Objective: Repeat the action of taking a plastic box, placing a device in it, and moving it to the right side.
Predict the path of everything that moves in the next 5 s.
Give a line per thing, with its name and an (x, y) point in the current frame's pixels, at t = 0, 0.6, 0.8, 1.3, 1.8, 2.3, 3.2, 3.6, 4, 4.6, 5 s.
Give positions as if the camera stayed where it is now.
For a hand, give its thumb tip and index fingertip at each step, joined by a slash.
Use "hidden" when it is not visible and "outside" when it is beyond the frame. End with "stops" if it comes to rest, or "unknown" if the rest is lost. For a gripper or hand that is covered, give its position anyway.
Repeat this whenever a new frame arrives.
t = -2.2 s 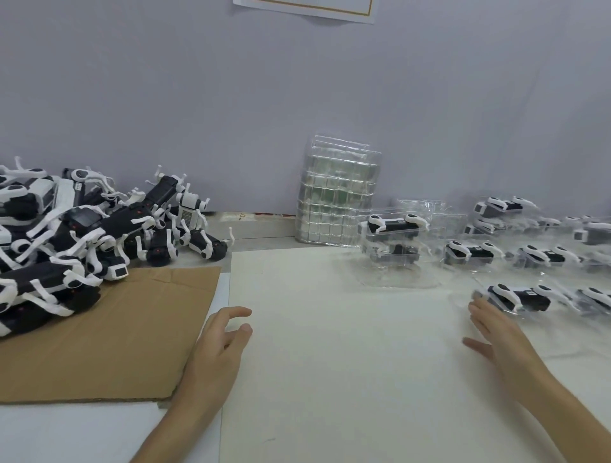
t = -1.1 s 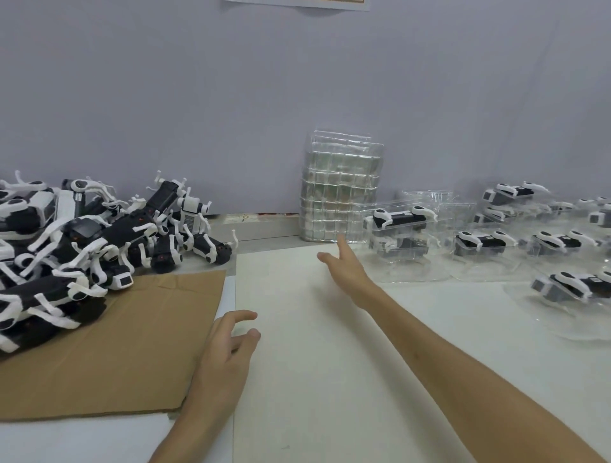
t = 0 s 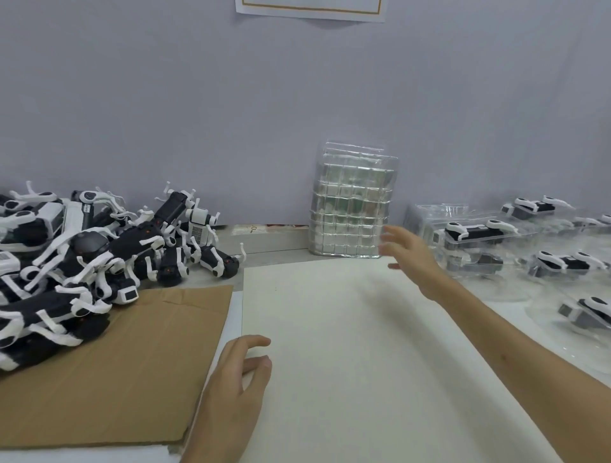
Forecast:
clear plastic tray: hidden (350, 160) (346, 159) (345, 152) (310, 337) (335, 350) (326, 355) (350, 378) (350, 378) (333, 394) (335, 384)
black and white robot dog: (219, 262) (219, 262) (219, 262) (219, 262) (219, 262) (219, 262) (259, 245) (322, 253) (370, 267) (334, 346) (328, 361)
left hand: (266, 357)/(275, 344) (293, 383)/(288, 390) (299, 382)/(294, 392) (279, 355)/(282, 332) (271, 350)/(257, 313) (259, 311)/(249, 287) (253, 245)/(256, 247) (334, 295)/(330, 287) (293, 346)/(287, 309) (263, 367)/(286, 320) (262, 372)/(282, 330)
right hand: (379, 244)/(380, 227) (352, 170)/(355, 148) (358, 161)/(353, 154) (362, 182)/(347, 172) (318, 361)/(297, 330) (331, 339)/(322, 352) (330, 341)/(319, 350) (371, 305)/(368, 254) (378, 291)/(395, 257) (363, 352)/(333, 328) (390, 323)/(368, 293)

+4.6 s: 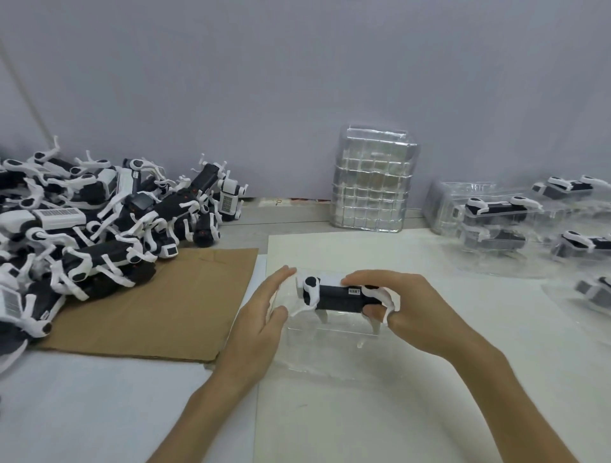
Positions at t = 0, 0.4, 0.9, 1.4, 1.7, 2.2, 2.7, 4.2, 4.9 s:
clear plastic tray: (339, 329) (342, 327) (321, 271) (310, 271) (310, 273) (335, 313) (360, 298) (407, 250) (407, 250)
black and white robot dog: (344, 297) (337, 308) (322, 265) (310, 265) (309, 267) (335, 293) (360, 281) (405, 237) (405, 237)
clear plastic tray: hidden hidden hidden hidden hidden hidden hidden (370, 147) (330, 216)
left hand: (282, 307)/(302, 270) (281, 311)/(299, 280) (302, 293)/(265, 243) (302, 299)/(255, 251) (290, 291)/(262, 257) (285, 285)/(272, 265) (277, 293)/(287, 277) (325, 393)/(325, 350) (308, 299)/(317, 296)
right hand: (370, 304)/(344, 281) (397, 281)/(378, 254) (369, 264)/(372, 228) (358, 269)/(373, 235) (358, 272)/(365, 243) (374, 276)/(386, 261) (343, 308)/(314, 295) (367, 155)/(369, 138) (333, 198)/(334, 181)

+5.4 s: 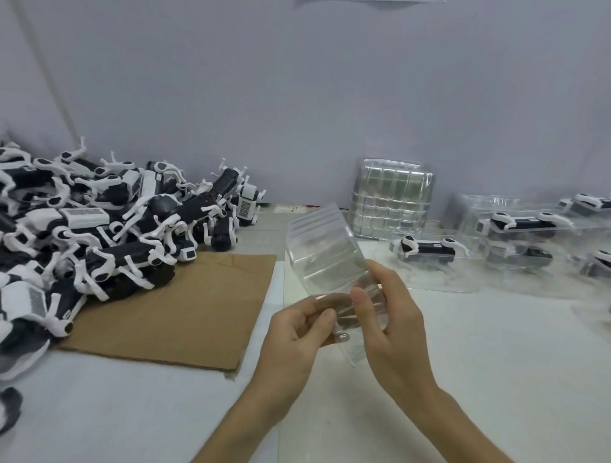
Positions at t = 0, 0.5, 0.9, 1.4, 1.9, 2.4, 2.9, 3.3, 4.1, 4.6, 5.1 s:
clear plastic tray: (334, 277) (313, 275) (334, 274) (339, 278) (336, 279) (331, 277) (333, 275) (333, 273) (338, 278) (334, 284) (341, 287)
left hand: (333, 306)/(353, 295) (315, 302)/(324, 299) (322, 295)/(334, 282) (328, 304)/(342, 285) (331, 307)/(344, 291) (334, 313)/(345, 301) (336, 311)/(353, 303) (331, 313)/(357, 301) (339, 310)/(353, 302) (337, 307)/(349, 291) (331, 310)/(358, 302)
right hand: (356, 287)/(354, 262) (317, 329)/(340, 257) (325, 315)/(354, 251) (328, 317)/(356, 251) (327, 319)/(355, 253) (329, 322)/(360, 241) (335, 333)/(358, 241) (342, 325)/(354, 240) (355, 318)/(363, 245) (340, 301)/(347, 265) (366, 298)/(361, 282)

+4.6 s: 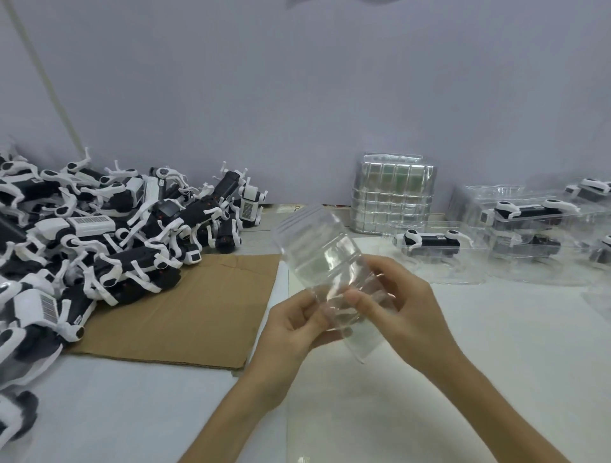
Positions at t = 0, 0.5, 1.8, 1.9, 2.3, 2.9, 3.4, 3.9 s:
clear plastic tray: (334, 279) (342, 282) (370, 268) (509, 195) (386, 271) (420, 315) stops
clear plastic tray: hidden hidden (310, 282) (230, 267) (202, 247) (275, 254) (313, 257) (441, 186)
clear plastic tray: hidden hidden (307, 282) (228, 267) (200, 247) (273, 254) (306, 262) (273, 273)
left hand: (339, 301)/(351, 286) (334, 306)/(360, 296) (285, 293)/(298, 294) (237, 278)/(250, 276) (217, 265)/(222, 251) (285, 278)/(299, 272) (333, 310)/(340, 310) (269, 265)/(280, 260)
right hand: (342, 296)/(347, 260) (368, 291)/(362, 275) (411, 255)/(408, 260) (502, 223)/(498, 224) (393, 302)/(398, 300) (358, 306)/(367, 258) (338, 320)/(339, 310) (435, 254)/(454, 236)

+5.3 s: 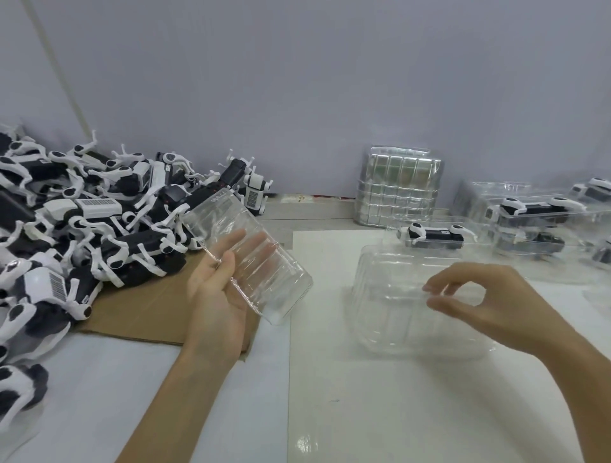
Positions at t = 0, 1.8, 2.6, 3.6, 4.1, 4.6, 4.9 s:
clear plastic tray: (420, 305) (420, 305) (420, 305) (421, 280) (422, 177) (405, 142) (404, 144)
clear plastic tray: (415, 298) (326, 361) (326, 361) (326, 361) (326, 361) hidden hidden
clear plastic tray: (248, 256) (195, 195) (193, 223) (315, 355) (357, 342) stops
left hand: (233, 254)/(248, 234) (222, 230)/(223, 206) (254, 246)/(250, 244) (272, 284)/(269, 275) (280, 285)/(285, 290) (287, 295)/(294, 300) (297, 295)/(306, 294)
right hand: (428, 306)/(427, 296) (323, 401)/(314, 384) (338, 316)/(355, 252) (433, 300)/(417, 273) (434, 218)/(444, 193) (415, 157)/(426, 129) (412, 154)/(420, 120)

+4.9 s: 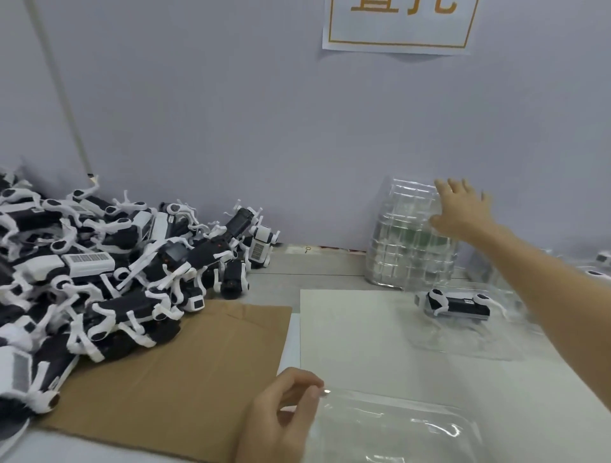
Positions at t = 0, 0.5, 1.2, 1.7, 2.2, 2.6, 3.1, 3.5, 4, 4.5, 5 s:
clear plastic tray: (391, 430) (391, 430) (391, 430) (391, 430) (391, 430) (391, 430) (391, 430) (391, 430) (363, 432) (355, 425) (354, 375)
black and white robot dog: (261, 246) (261, 246) (271, 274) (350, 320) (347, 344) (361, 353) (379, 377) (372, 392) (356, 394) (350, 398) (353, 375)
left hand: (315, 396)/(324, 391) (324, 400)/(333, 394) (321, 383)/(329, 382) (343, 401)/(291, 312) (339, 400)/(323, 346) (318, 377)/(318, 338) (310, 385)/(322, 367) (310, 387)/(327, 387) (319, 398)/(299, 361) (298, 385)/(293, 370) (346, 421)/(305, 343)
right hand: (432, 216)/(439, 182) (249, 268)/(267, 245) (277, 247)/(278, 262) (407, 298)/(382, 312) (394, 373)/(406, 330) (407, 373)/(416, 322) (414, 382)/(416, 370) (404, 391)/(404, 377) (394, 387)/(391, 361) (395, 379)/(400, 402) (406, 387)/(405, 325)

